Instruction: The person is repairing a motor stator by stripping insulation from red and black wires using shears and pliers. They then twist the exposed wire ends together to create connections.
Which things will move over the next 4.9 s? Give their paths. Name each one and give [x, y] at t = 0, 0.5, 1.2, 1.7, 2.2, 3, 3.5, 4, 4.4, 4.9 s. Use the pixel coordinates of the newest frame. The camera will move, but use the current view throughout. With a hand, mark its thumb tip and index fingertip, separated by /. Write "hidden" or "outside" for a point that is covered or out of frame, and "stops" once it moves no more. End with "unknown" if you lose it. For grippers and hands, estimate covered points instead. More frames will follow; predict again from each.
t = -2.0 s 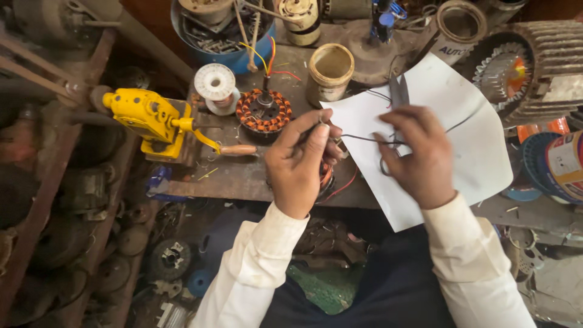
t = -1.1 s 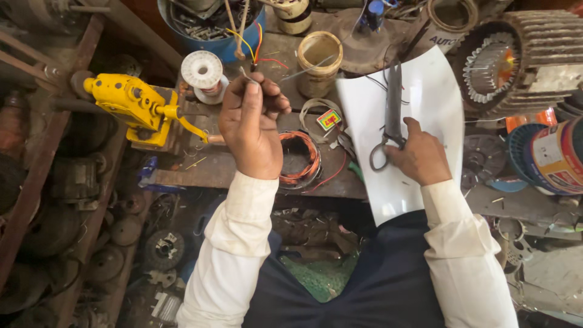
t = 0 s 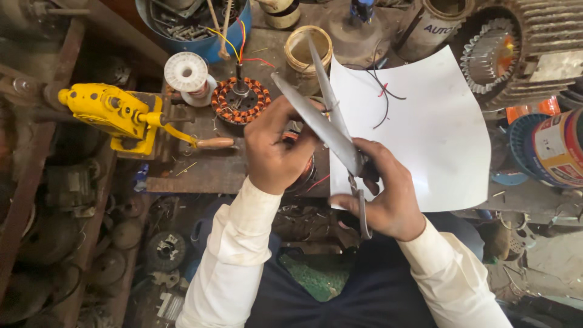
large metal shears: [351, 155] [366, 154] [361, 154] [363, 159] [366, 163] [449, 112] [399, 119] [380, 114] [361, 112] [361, 112]
white paper sheet: [410, 132] [410, 132] [410, 132] [410, 132] [410, 132] [410, 132] [410, 132] [410, 132] [410, 132] [397, 118]
black insulated wire: [319, 112] [323, 111] [344, 122] [348, 136] [341, 182] [360, 193] [317, 142] [250, 147] [196, 150] [125, 155]
left hand: [313, 124]/[310, 107] [312, 113]/[315, 105] [329, 134]/[330, 117] [335, 148]/[332, 138] [337, 164]/[331, 138] [346, 142]/[305, 142] [257, 121]/[257, 112] [65, 155]/[85, 146] [46, 177]/[48, 156] [123, 165]/[113, 156]
right hand: [335, 202]/[355, 142] [359, 179]/[378, 134] [356, 179]/[371, 134] [364, 184]/[373, 136] [370, 191]/[369, 138] [411, 156]/[431, 108] [396, 150]/[421, 118] [383, 142]/[391, 126] [294, 176]/[294, 159] [325, 163]/[323, 149]

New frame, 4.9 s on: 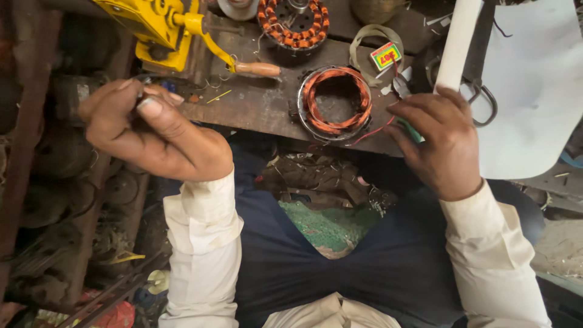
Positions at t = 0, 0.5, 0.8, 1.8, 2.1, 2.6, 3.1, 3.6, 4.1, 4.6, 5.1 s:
white paper sheet: [515, 87] [508, 84] [520, 92] [470, 113] stops
black insulated wire: [146, 84] [212, 68] [213, 72] [328, 145] [289, 119] [298, 117] [322, 149] [350, 147] [356, 150] stops
ring stator with copper windings: [335, 102] [335, 102] [335, 102] [335, 102] [333, 106] [329, 114] stops
left hand: [144, 100]/[129, 83] [195, 82]/[182, 68] [204, 80]/[193, 64] [322, 144]/[320, 140] [290, 122]/[286, 121] [297, 118]/[294, 116] [318, 150]/[321, 140] [346, 149]/[350, 140] stops
right hand: [390, 127]/[395, 110] [454, 127]/[464, 91] [509, 108]/[511, 90] [370, 140]/[368, 128] [368, 122]/[373, 94] [358, 141]/[363, 118] [353, 167]/[341, 138] [373, 148]/[374, 142] stops

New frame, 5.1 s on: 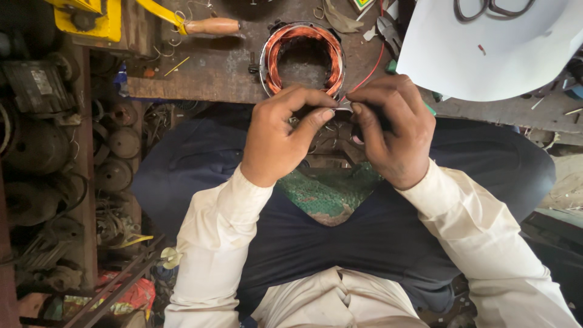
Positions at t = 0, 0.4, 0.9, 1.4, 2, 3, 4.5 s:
right hand: [359, 102]/[358, 94] [356, 106]/[355, 97] [343, 131]/[342, 118] [341, 129]/[344, 121] [351, 104]/[358, 97] [350, 109]/[353, 102] [348, 121]/[350, 111]

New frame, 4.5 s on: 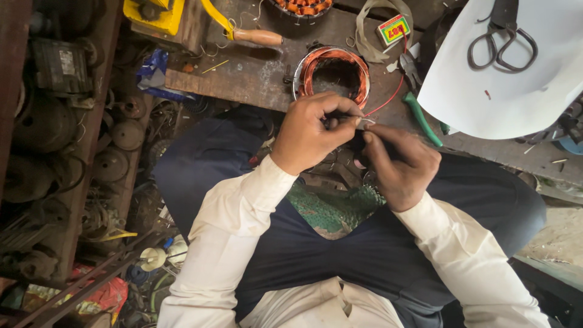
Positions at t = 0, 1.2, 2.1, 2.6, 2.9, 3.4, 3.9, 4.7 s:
black insulated wire: [361, 119] [373, 122] stops
right hand: [369, 136]/[373, 127] [386, 123]/[379, 120] [386, 123]/[376, 121] [381, 126]/[387, 116] [379, 121]/[367, 129] [386, 118]/[377, 127] [386, 122]/[379, 126] [374, 114]/[366, 128]

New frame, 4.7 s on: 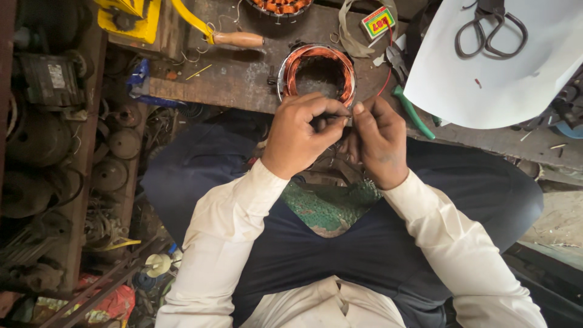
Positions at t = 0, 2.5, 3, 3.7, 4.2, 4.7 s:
white paper sheet: [489, 59] hidden [465, 70] [489, 41] stops
black insulated wire: [348, 117] [388, 164] stops
thin grey wire: hidden hidden hidden hidden [429, 184] [447, 218]
left hand: [344, 121]/[342, 114] [244, 84]/[235, 87] [255, 93]/[248, 97] [330, 164]/[327, 163] [392, 137]/[416, 131] [408, 121]/[433, 132]

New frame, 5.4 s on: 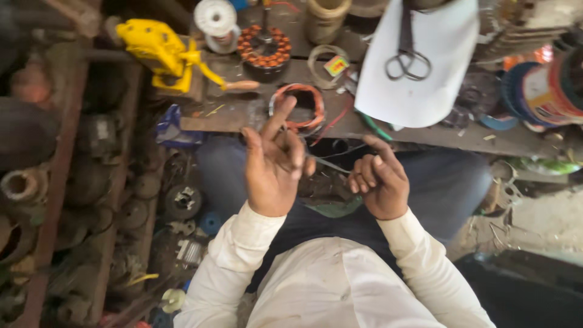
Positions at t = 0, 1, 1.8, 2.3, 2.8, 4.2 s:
ring stator with copper windings: [297, 109] [297, 109] [281, 96] [282, 90] stops
thin grey wire: [330, 165] [333, 169] [248, 78] [280, 94] [285, 103] [286, 105]
left hand: [251, 131]/[291, 111] [295, 137]/[305, 129] [247, 82]/[245, 77] [276, 95]/[275, 92] [279, 102]/[279, 101] [282, 105]/[280, 102]
right hand: [380, 159]/[365, 140] [376, 166]/[363, 150] [288, 111]/[275, 99] [297, 107]/[289, 97] [294, 95]/[293, 87] [295, 98]/[295, 93]

